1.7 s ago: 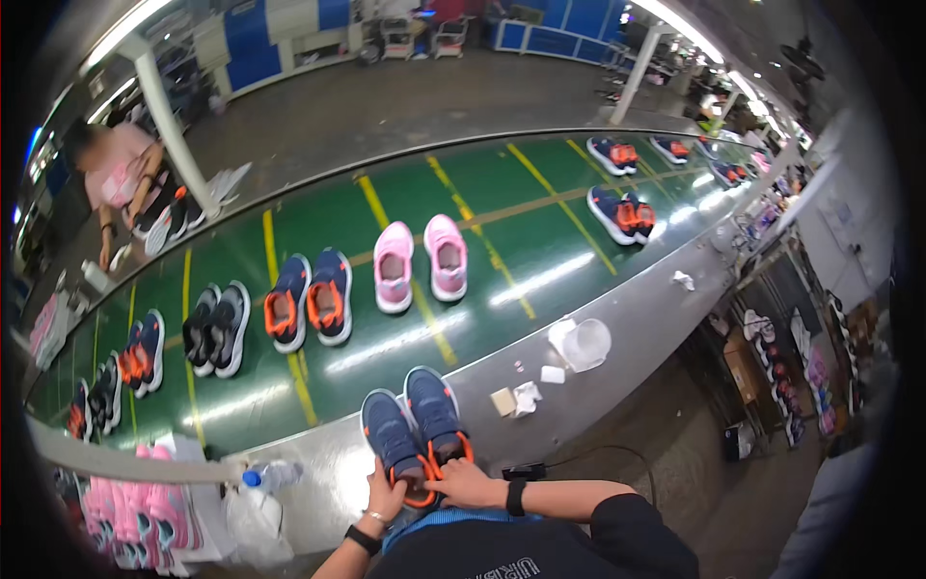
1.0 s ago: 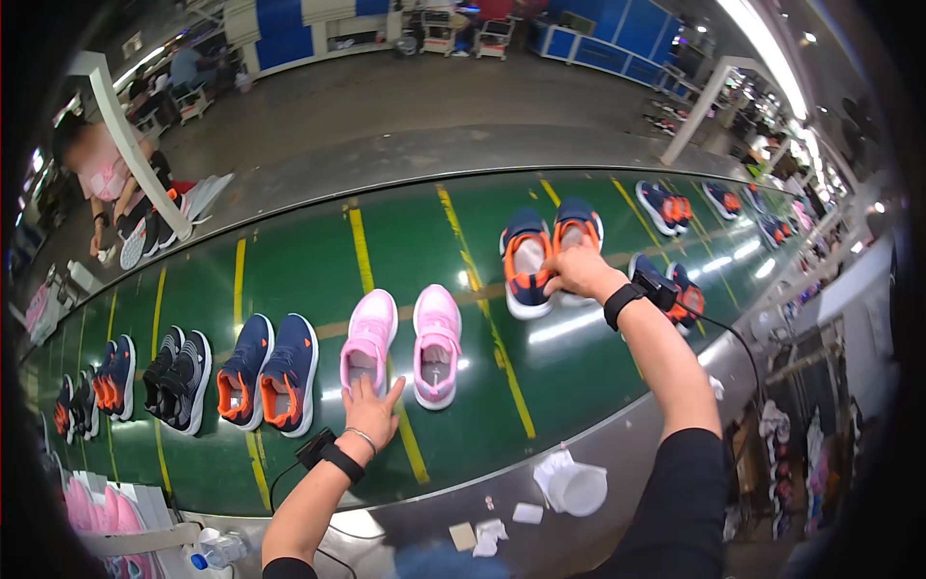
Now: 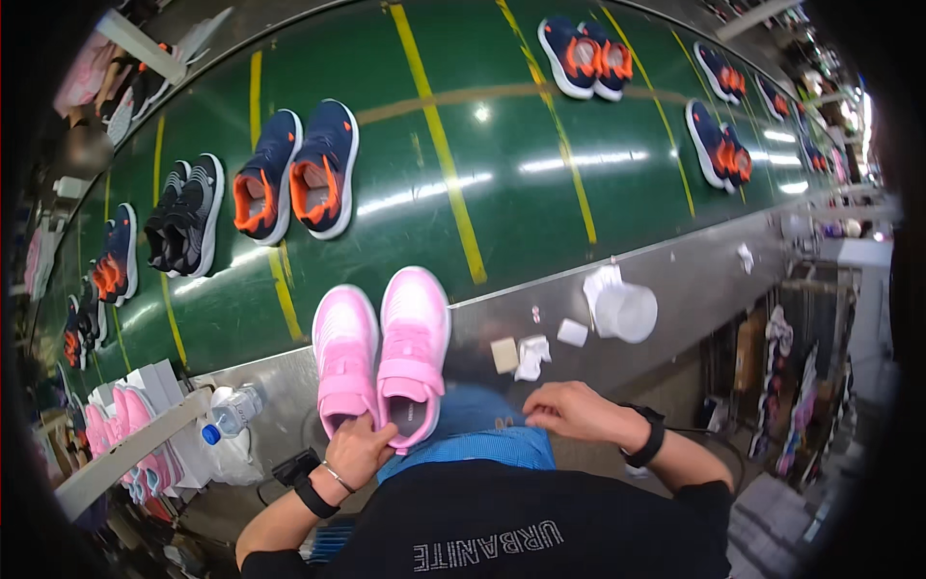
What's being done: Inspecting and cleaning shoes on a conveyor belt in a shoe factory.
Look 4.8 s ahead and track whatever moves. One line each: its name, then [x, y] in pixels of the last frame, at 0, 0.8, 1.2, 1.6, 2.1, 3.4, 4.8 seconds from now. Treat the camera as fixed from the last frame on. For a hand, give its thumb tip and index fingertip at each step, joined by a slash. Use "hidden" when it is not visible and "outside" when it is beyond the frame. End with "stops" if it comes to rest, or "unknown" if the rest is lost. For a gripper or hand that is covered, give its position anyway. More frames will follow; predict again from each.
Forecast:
pink sneaker: [347, 362] [322, 391] [322, 391] [322, 391] [322, 391] [319, 399] [322, 403]
pink sneaker: [412, 356] [401, 368] [395, 366] [390, 368] [386, 368] [385, 387] [400, 388]
crumpled white wiping cloth: [532, 356] [414, 341] [415, 345] [407, 341] [424, 391] [526, 311] [507, 294]
left hand: [396, 451]/[394, 436] [422, 431]/[421, 395] [417, 429]/[418, 396] [409, 431]/[411, 397] [399, 430]/[401, 397] [329, 434]/[294, 396] [315, 411]/[326, 394]
right hand: [534, 422]/[533, 413] [421, 342]/[417, 332] [415, 349]/[411, 345] [405, 341]/[399, 335] [424, 383]/[418, 380] [518, 349]/[519, 331] [410, 414]/[404, 388]

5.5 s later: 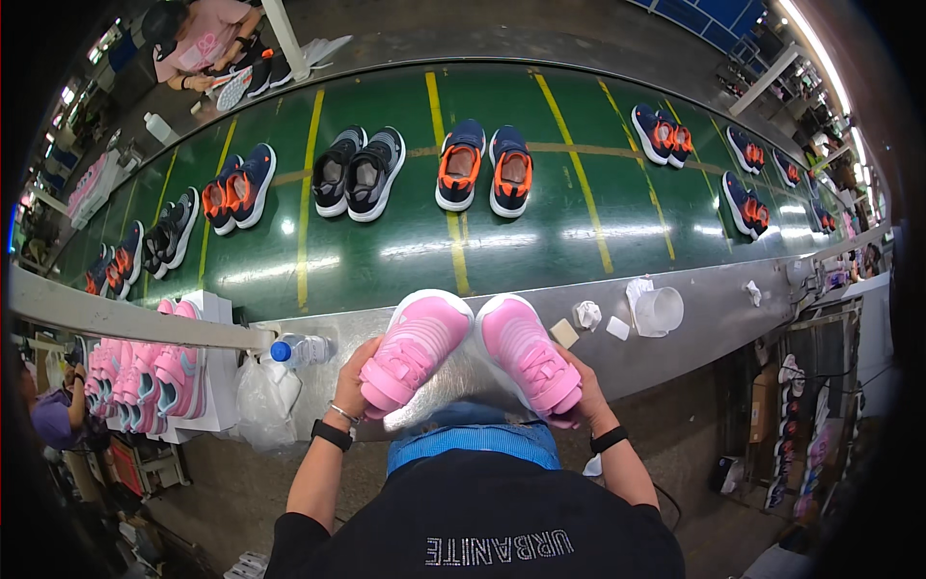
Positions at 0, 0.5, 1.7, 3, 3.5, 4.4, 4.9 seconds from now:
pink sneaker: [414, 350] [409, 343] [399, 353] [378, 332] [379, 332] [366, 348] [366, 348]
pink sneaker: [527, 355] [504, 341] [482, 350] [466, 324] [461, 320] [429, 334] [426, 335]
crumpled white wiping cloth: [586, 314] [586, 314] [586, 314] [586, 314] [586, 314] [545, 323] [615, 327]
left hand: [388, 371]/[383, 338] [388, 386]/[370, 341] [373, 337]/[388, 347] [353, 316]/[380, 315] [354, 326]/[380, 320] [455, 396]/[437, 391] [453, 397]/[437, 390]
right hand: [550, 375]/[549, 346] [515, 388]/[549, 341] [509, 341]/[495, 342] [499, 309]/[477, 307] [497, 311]/[470, 307] [558, 320]/[560, 312] [628, 321]/[628, 318]

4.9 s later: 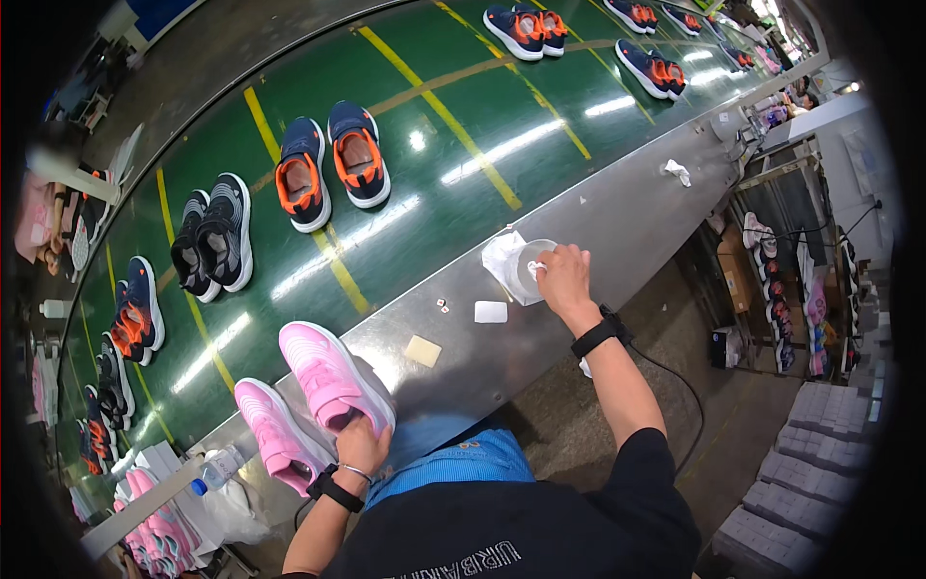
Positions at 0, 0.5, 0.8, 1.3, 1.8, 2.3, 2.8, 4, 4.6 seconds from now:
crumpled white wiping cloth: [535, 269] [457, 371] [384, 408] [374, 392] [384, 402] [389, 398] [380, 383] [542, 299] [541, 267]
left hand: [388, 429]/[371, 428] [385, 420]/[371, 431] [382, 420]/[372, 435] [382, 423]/[374, 441] [380, 419]/[372, 439] [376, 412]/[370, 428] [382, 407]/[372, 436] [352, 397]/[361, 417] [362, 400]/[362, 413]
right hand: [541, 268]/[541, 264] [469, 370]/[463, 357] [388, 408]/[383, 400] [387, 396]/[382, 390] [394, 405]/[386, 397] [389, 402]/[387, 398] [387, 390]/[383, 387] [542, 294]/[541, 288] [544, 269]/[545, 270]

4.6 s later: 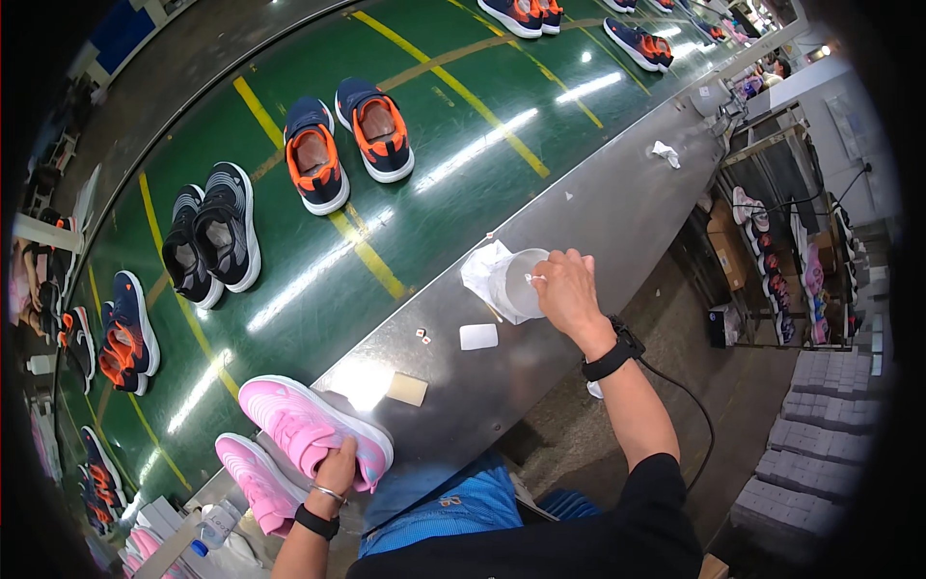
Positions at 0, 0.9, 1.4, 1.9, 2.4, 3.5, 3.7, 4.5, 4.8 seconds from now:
pink sneaker: [260, 483] [260, 483] [260, 483] [260, 483] [260, 483] [260, 483] [260, 483] [282, 450] [253, 443]
pink sneaker: [314, 431] [310, 431] [305, 432] [307, 432] [301, 430] [306, 456] [307, 455] [317, 437] [333, 427]
crumpled white wiping cloth: [534, 278] [386, 430] [373, 442] [362, 435] [355, 431] [447, 408] [444, 366] [431, 383] [431, 383]
left hand: [353, 440]/[356, 451] [357, 437]/[370, 445] [361, 448]/[366, 458] [363, 446]/[372, 456] [359, 445]/[367, 458] [342, 474]/[349, 480] [340, 477]/[347, 480] [320, 484]/[306, 466] [246, 457]/[254, 445]
right hand: [537, 279]/[538, 279] [377, 427]/[376, 423] [376, 437]/[372, 435] [371, 433]/[367, 432] [366, 433]/[364, 431] [449, 411]/[444, 399] [455, 376]/[450, 358] [347, 500]/[326, 500] [322, 489]/[286, 441]

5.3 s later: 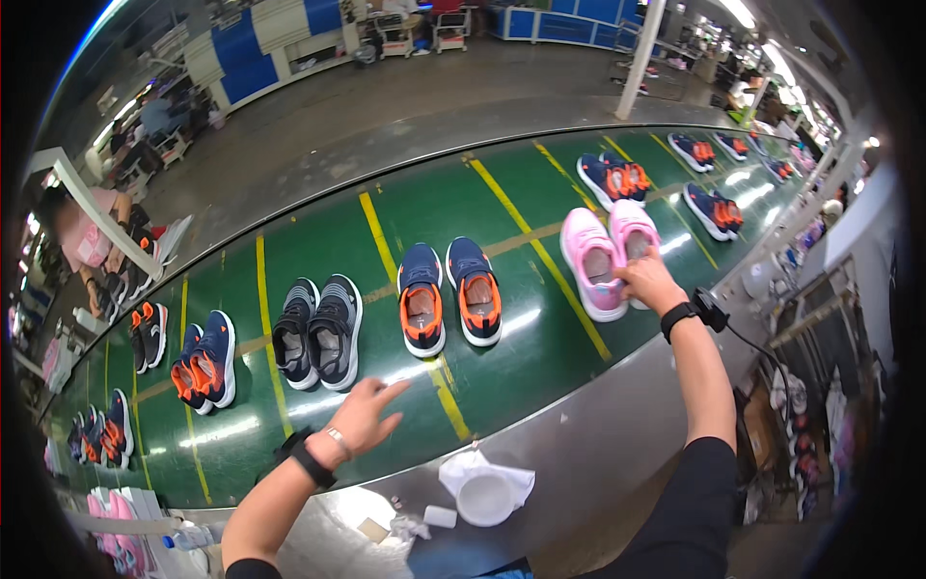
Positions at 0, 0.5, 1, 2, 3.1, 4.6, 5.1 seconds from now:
pink sneaker: [592, 263] [594, 255] [609, 273] stops
pair of navy and orange sneakers: [449, 295] [442, 295] [460, 297] [598, 406] stops
pair of black and grey sneakers: [317, 331] [317, 331] [326, 330] [267, 553] [225, 565] [235, 567] [235, 567]
navy and orange sneaker: [190, 368] [190, 368] [190, 368] [190, 368] [209, 498] [291, 554] [295, 559]
navy and orange sneaker: [216, 359] [216, 359] [216, 359] [216, 359] [253, 472] [340, 535] [345, 540]
left hand: [397, 420]/[407, 384] [470, 344]/[468, 292] [331, 387]/[323, 359] outside outside [300, 566]/[313, 559] [304, 567]/[317, 562]
right hand: [624, 297]/[620, 280] [597, 297]/[588, 269] [469, 347]/[470, 323] [373, 559]/[363, 549] [290, 525]/[273, 519] [368, 554]/[359, 538] [374, 559]/[365, 543]

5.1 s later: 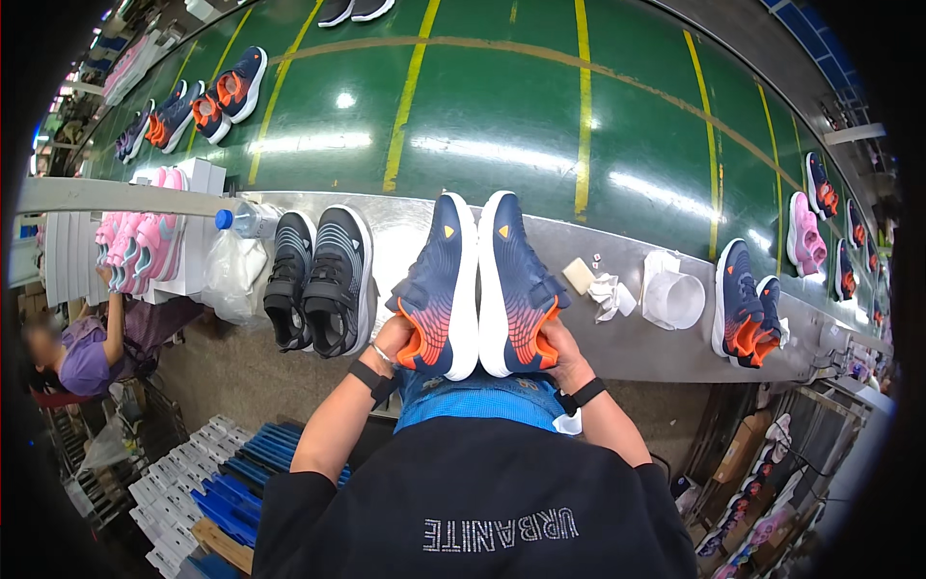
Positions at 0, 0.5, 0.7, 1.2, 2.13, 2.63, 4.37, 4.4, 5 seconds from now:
navy and orange sneaker: [440, 287] [437, 290] [433, 295] [425, 297] [436, 277] [430, 272] stops
navy and orange sneaker: [517, 285] [516, 289] [520, 295] [535, 290] [513, 265] [521, 263] [529, 265] [529, 266] [541, 262]
beige eraser block: [579, 275] [579, 275] [579, 275] [579, 275] [579, 275] [579, 275] [587, 271] [588, 273] [550, 349]
left hand: [420, 303]/[439, 301] [416, 300]/[435, 295] [412, 302]/[428, 288] [405, 329]/[396, 291] [415, 289]/[400, 270] [395, 269]/[410, 277] [512, 339]/[497, 330] [510, 339]/[497, 329] [518, 331]/[503, 330]
right hand: [530, 320]/[521, 300] [529, 325]/[521, 305] [535, 327]/[529, 303] [557, 327]/[563, 288] [532, 286]/[540, 256] [546, 259]/[539, 248] [574, 281]/[588, 266] [575, 279]/[588, 265] [528, 350]/[535, 352]

